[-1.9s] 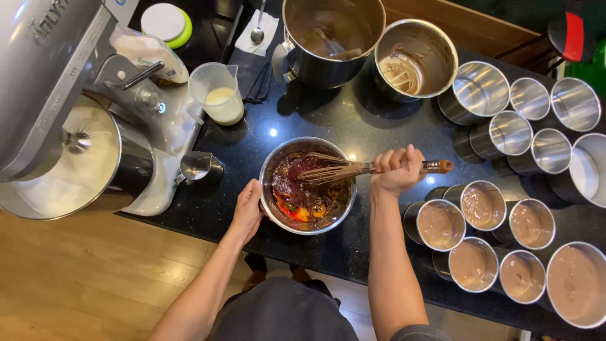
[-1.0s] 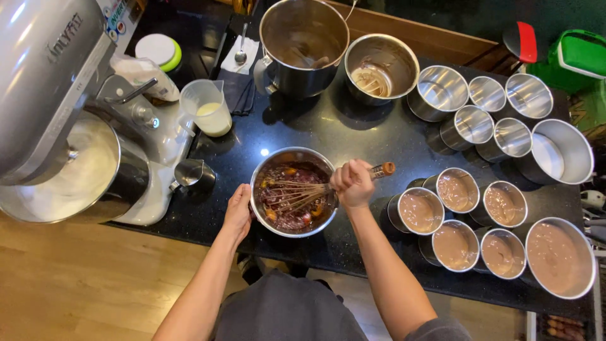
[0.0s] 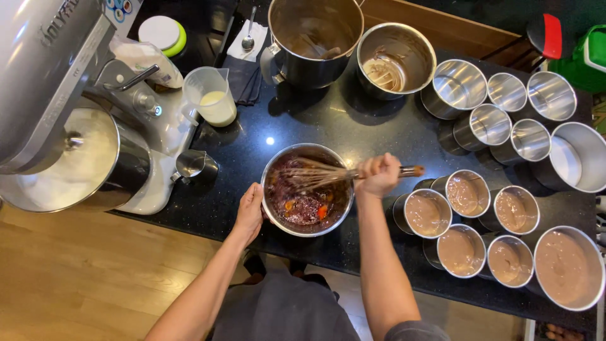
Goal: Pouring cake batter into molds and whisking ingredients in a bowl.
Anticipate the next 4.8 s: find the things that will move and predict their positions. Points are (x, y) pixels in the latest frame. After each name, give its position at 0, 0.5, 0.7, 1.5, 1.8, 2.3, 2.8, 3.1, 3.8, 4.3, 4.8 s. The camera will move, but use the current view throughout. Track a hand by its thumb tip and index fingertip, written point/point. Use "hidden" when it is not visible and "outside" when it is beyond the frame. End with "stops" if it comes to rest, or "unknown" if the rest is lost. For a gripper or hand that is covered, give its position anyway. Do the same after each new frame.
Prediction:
wire whisk with wooden handle: (348, 175) (349, 201) (357, 198) (336, 188) (347, 187) (344, 157) (338, 171) (338, 147) (341, 163) (328, 161) (337, 142)
steel bowl of dark red batter: (307, 189) (306, 197) (306, 200) (300, 185) (304, 193) (303, 180) (300, 183) (302, 180) (300, 180) (294, 166) (304, 179)
left hand: (259, 187)/(267, 197) (257, 187)/(264, 195) (259, 188)/(266, 197) (251, 180)/(258, 189) (255, 183)/(261, 191) (257, 174)/(263, 186) (253, 172)/(257, 184) (256, 173)/(262, 187) (254, 173)/(259, 185) (249, 173)/(257, 184) (258, 176)/(266, 187)
right hand: (388, 153)/(382, 172) (377, 179)/(379, 200) (381, 176)/(389, 194) (366, 167)/(369, 184) (368, 166)/(380, 184) (377, 141)/(375, 157) (353, 150)/(367, 169) (346, 130)/(356, 147) (353, 141)/(366, 158) (356, 144)/(359, 163) (352, 121)/(359, 139)

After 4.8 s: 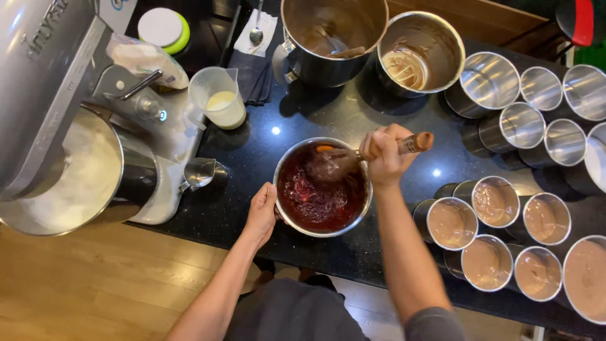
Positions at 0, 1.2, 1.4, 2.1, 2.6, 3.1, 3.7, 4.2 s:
wire whisk with wooden handle: (364, 155) (365, 158) (352, 186) (377, 159) (386, 165) (380, 178) (389, 187) (365, 187)
steel bowl of dark red batter: (322, 188) (325, 188) (311, 179) (325, 188) (323, 182) (327, 182) (322, 190) (318, 178)
left hand: (273, 184)/(281, 196) (278, 187)/(286, 198) (263, 179)/(272, 189) (276, 190)/(284, 201) (274, 182)/(282, 192) (274, 167)/(282, 178) (275, 169)/(280, 181) (266, 174)/(274, 185)
right hand: (381, 133)/(389, 152) (386, 131)/(390, 152) (379, 160)/(387, 179) (394, 130)/(402, 151) (418, 124)/(417, 144) (441, 154)/(414, 174) (427, 151)/(415, 186) (408, 156)/(393, 186)

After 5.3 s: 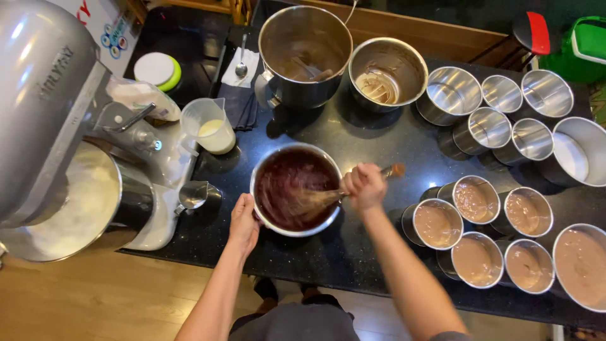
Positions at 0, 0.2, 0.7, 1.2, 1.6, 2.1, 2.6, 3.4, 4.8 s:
wire whisk with wooden handle: (345, 191) (353, 170) (345, 166) (336, 162) (351, 162) (363, 167) (373, 179) (377, 189) (377, 194)
steel bowl of dark red batter: (296, 189) (307, 201) (312, 210) (315, 207) (314, 203) (311, 190) (310, 183) stops
clear plastic measuring jug of milk: (208, 126) (208, 126) (208, 126) (208, 126) (208, 126) (208, 126) (208, 123) (248, 172) (248, 162)
left hand: (249, 194)/(256, 203) (258, 201)/(267, 212) (264, 203)/(270, 214) (267, 204)/(275, 215) (267, 201)/(275, 210) (267, 191)/(274, 199) (192, 135)/(180, 126) (230, 161)/(221, 166) (224, 153)/(221, 159)
right hand: (367, 161)/(371, 182) (364, 135)/(374, 156) (346, 133)/(361, 151) (326, 141)/(339, 156) (354, 134)/(366, 154) (376, 141)/(385, 162) (411, 159)/(404, 178) (408, 164)/(410, 183) (408, 173)/(406, 191)

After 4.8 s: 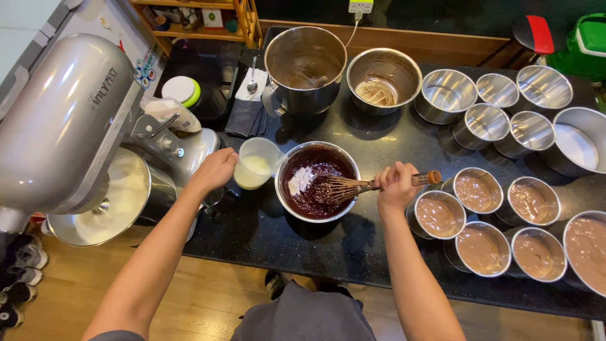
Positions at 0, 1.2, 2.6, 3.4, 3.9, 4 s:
wire whisk with wooden handle: (373, 185) (335, 172) (375, 156) (347, 183) (348, 164) (345, 171)
steel bowl of dark red batter: (317, 182) (303, 170) (316, 183) (307, 182) stops
clear plastic measuring jug of milk: (257, 163) (238, 147) stops
left hand: (235, 155)/(233, 161) (264, 182)/(270, 188) (275, 188)/(279, 196) (266, 189)/(270, 195) stops
right hand: (400, 163)/(400, 180) (359, 147)/(362, 168) (414, 127)/(400, 149) (381, 151)/(370, 179) (382, 137)/(370, 159) (373, 145)/(368, 166)

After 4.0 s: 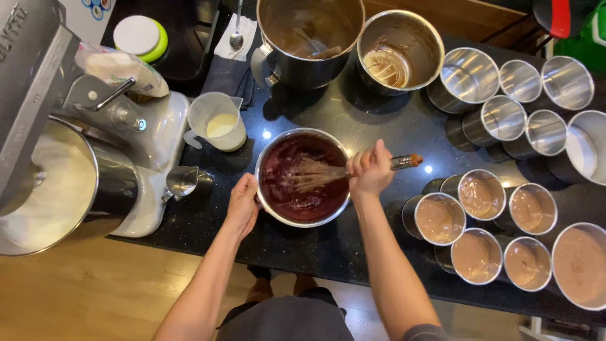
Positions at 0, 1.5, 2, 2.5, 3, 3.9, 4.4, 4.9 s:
wire whisk with wooden handle: (348, 170) (353, 175) (348, 179) (332, 205) (377, 157) (357, 187) (370, 152) (357, 185)
steel bowl of dark red batter: (305, 177) (308, 185) (313, 199) (314, 214) (327, 199) (309, 186) (331, 193) (313, 188)
left hand: (254, 177)/(259, 187) (257, 176)/(263, 187) (262, 188)/(269, 201) (264, 198)/(267, 210) (274, 193)/(280, 205) (256, 181)/(262, 192) (280, 190)/(286, 201) (260, 179)/(266, 189)
right hand: (385, 144)/(376, 168) (356, 150)/(371, 168) (333, 163)/(348, 170) (303, 211)/(322, 216) (376, 129)/(388, 150) (364, 155)/(376, 170) (373, 127)/(382, 145) (365, 156)/(377, 168)

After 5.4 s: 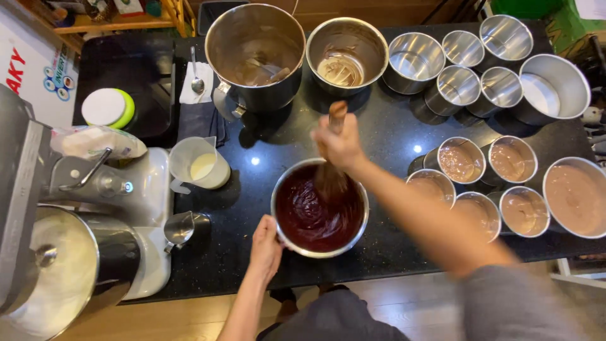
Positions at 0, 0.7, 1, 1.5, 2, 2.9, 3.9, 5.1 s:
wire whisk with wooden handle: (333, 155) (348, 150) (353, 154) (333, 176) (356, 163) (345, 174) (318, 156) (340, 178)
steel bowl of dark red batter: (320, 207) (319, 203) (320, 204) (303, 189) (311, 207) (305, 189) (318, 204) (302, 187)
left hand: (270, 217)/(279, 227) (272, 214)/(279, 225) (271, 213)/(281, 223) (262, 208)/(269, 213) (264, 221)/(276, 223) (258, 199)/(265, 197) (269, 212)/(278, 220) (255, 197)/(263, 203)
right hand: (313, 143)/(323, 148) (348, 127)/(359, 144) (342, 128)/(355, 134) (338, 152)/(351, 164) (356, 132)/(368, 144) (352, 148)/(362, 160) (296, 145)/(312, 148) (354, 149)/(363, 165)

